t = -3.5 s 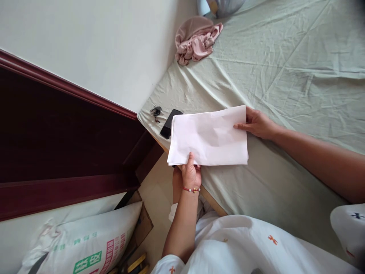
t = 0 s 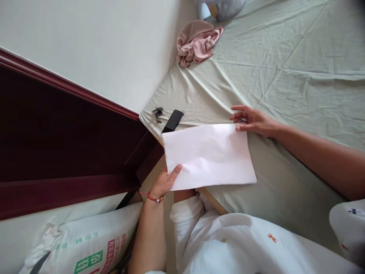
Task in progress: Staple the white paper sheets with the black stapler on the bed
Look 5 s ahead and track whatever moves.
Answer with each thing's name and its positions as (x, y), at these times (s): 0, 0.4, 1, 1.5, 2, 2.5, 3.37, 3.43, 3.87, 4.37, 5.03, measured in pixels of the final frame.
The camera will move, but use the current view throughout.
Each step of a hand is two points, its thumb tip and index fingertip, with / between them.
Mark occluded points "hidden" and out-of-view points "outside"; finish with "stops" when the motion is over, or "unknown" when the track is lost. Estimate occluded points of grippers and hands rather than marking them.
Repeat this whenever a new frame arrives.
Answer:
stack of white paper sheets: (209, 156) (232, 163) (247, 165) (245, 160) (244, 157) (245, 156) (239, 151) (239, 148) (244, 159) (236, 151) (233, 150)
left hand: (180, 163)/(183, 164) (199, 159)/(194, 164) (204, 157)/(199, 152) (196, 148)/(188, 148) (191, 151)/(187, 142) (185, 151)/(192, 142) (189, 151)/(194, 142) (190, 151)/(192, 142) (188, 155)/(200, 148) (198, 158)/(209, 160) (211, 156)/(208, 155)
right hand: (236, 131)/(229, 111) (236, 138)/(228, 138) (232, 132)/(234, 135) (234, 127)/(237, 131) (236, 125)/(238, 130) (238, 125)/(239, 129) (239, 121)/(241, 125) (239, 119)/(241, 123) (235, 121)/(239, 126) (236, 118)/(237, 122) (234, 131)/(236, 128)

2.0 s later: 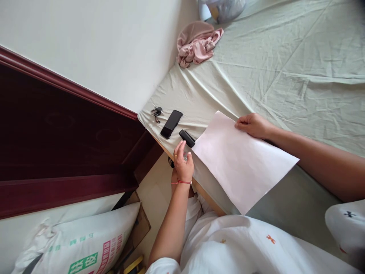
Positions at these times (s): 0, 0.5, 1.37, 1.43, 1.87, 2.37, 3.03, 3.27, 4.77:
stack of white paper sheets: (243, 158) (244, 158) (239, 153) (238, 150) (243, 161) (235, 152) (233, 151) stops
black stapler: (187, 139) (187, 138) (189, 140) (189, 141) (183, 132) stops
left hand: (190, 152)/(186, 142) (184, 152)/(192, 143) (188, 152)/(193, 142) (189, 151)/(191, 142) (187, 156)/(199, 149) (197, 159)/(208, 161) (210, 157)/(207, 156) (205, 156)/(204, 156) (194, 153)/(199, 151)
right hand: (235, 126)/(237, 131) (237, 126)/(239, 130) (239, 122)/(240, 126) (239, 120)/(241, 124) (235, 122)/(238, 127) (235, 119)/(237, 123) (233, 132)/(236, 129) (235, 132)/(231, 128) (235, 131)/(229, 127)

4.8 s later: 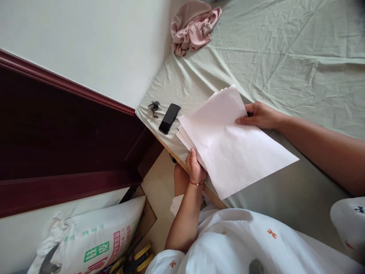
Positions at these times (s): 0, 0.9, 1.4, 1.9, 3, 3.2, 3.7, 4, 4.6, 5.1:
left hand: (192, 147)/(198, 145) (194, 146)/(197, 146) (190, 147)/(191, 142) (189, 148)/(192, 144) (189, 148)/(192, 143) (189, 149)/(192, 143) (190, 149)/(193, 145) stops
right hand: (235, 124)/(229, 119) (236, 123)/(230, 118) (234, 118)/(234, 117) (234, 117)/(239, 119) (234, 113)/(237, 115) (234, 114)/(236, 115) (233, 115)/(238, 117) (233, 116)/(238, 117) (235, 111)/(242, 113) (233, 115)/(238, 115)

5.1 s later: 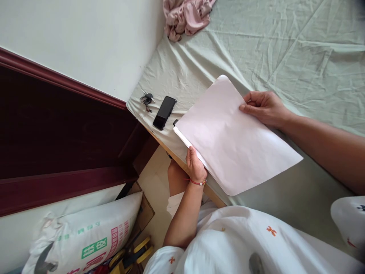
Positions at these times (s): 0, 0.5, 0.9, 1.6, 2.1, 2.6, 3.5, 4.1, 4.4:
stack of white paper sheets: (234, 137) (233, 141) (233, 141) (229, 138) (229, 139) (229, 139) (227, 143) (189, 122) (188, 113)
left hand: (189, 146)/(193, 142) (188, 146)/(192, 143) (191, 145)/(195, 143) (193, 145)/(198, 144) (193, 145)/(197, 144) (192, 145)/(198, 145) (189, 145)/(191, 143) (161, 144)/(157, 138) (157, 138)/(162, 124)
right hand: (236, 110)/(241, 110) (234, 115)/(240, 113) (234, 115)/(239, 114) (234, 116)/(239, 114) (234, 117)/(238, 114) (235, 117)/(238, 115) (234, 124)/(236, 114) (236, 127)/(226, 107) (241, 127)/(226, 117)

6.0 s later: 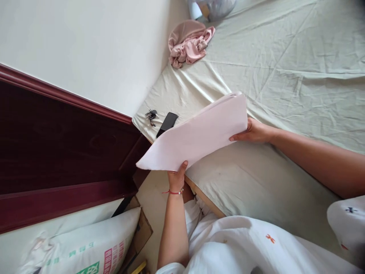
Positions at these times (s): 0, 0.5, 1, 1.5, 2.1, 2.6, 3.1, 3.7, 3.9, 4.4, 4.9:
stack of white paper sheets: (197, 135) (200, 136) (200, 130) (208, 166) (244, 173) (240, 169) (238, 166) (240, 165) (240, 165) (240, 165) (235, 161)
left hand: (187, 160)/(178, 152) (187, 162)/(178, 153) (180, 157)/(178, 151) (175, 169)/(174, 173) (206, 161)/(199, 167) (193, 155)/(183, 152) (189, 151)/(181, 149) (191, 150)/(190, 142) (189, 149)/(191, 144) (189, 151)/(192, 146) (189, 152)/(189, 143)
right hand: (233, 143)/(229, 136) (234, 143)/(228, 136) (230, 145)/(227, 138) (236, 127)/(226, 118) (230, 140)/(233, 143) (229, 137)/(222, 128) (229, 134)/(224, 126) (230, 132)/(225, 126) (230, 133)/(225, 126) (230, 133)/(225, 126) (231, 127)/(228, 127)

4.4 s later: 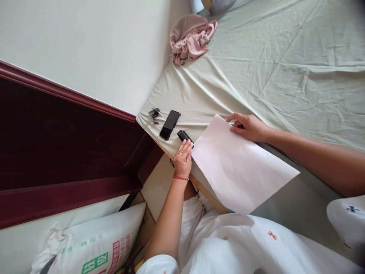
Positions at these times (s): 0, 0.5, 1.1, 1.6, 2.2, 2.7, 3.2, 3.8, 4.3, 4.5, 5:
left hand: (191, 149)/(194, 144) (191, 150)/(191, 141) (186, 163)/(198, 153) (208, 160)/(207, 167) (199, 160)/(202, 163) (196, 159)/(201, 159) (196, 158)/(198, 154) stops
right hand: (232, 131)/(227, 124) (232, 125)/(230, 125) (234, 120)/(235, 119) (232, 123)/(234, 122) (234, 129)/(230, 125) (235, 130)/(229, 124) (234, 129)/(228, 122) (233, 128)/(230, 123) stops

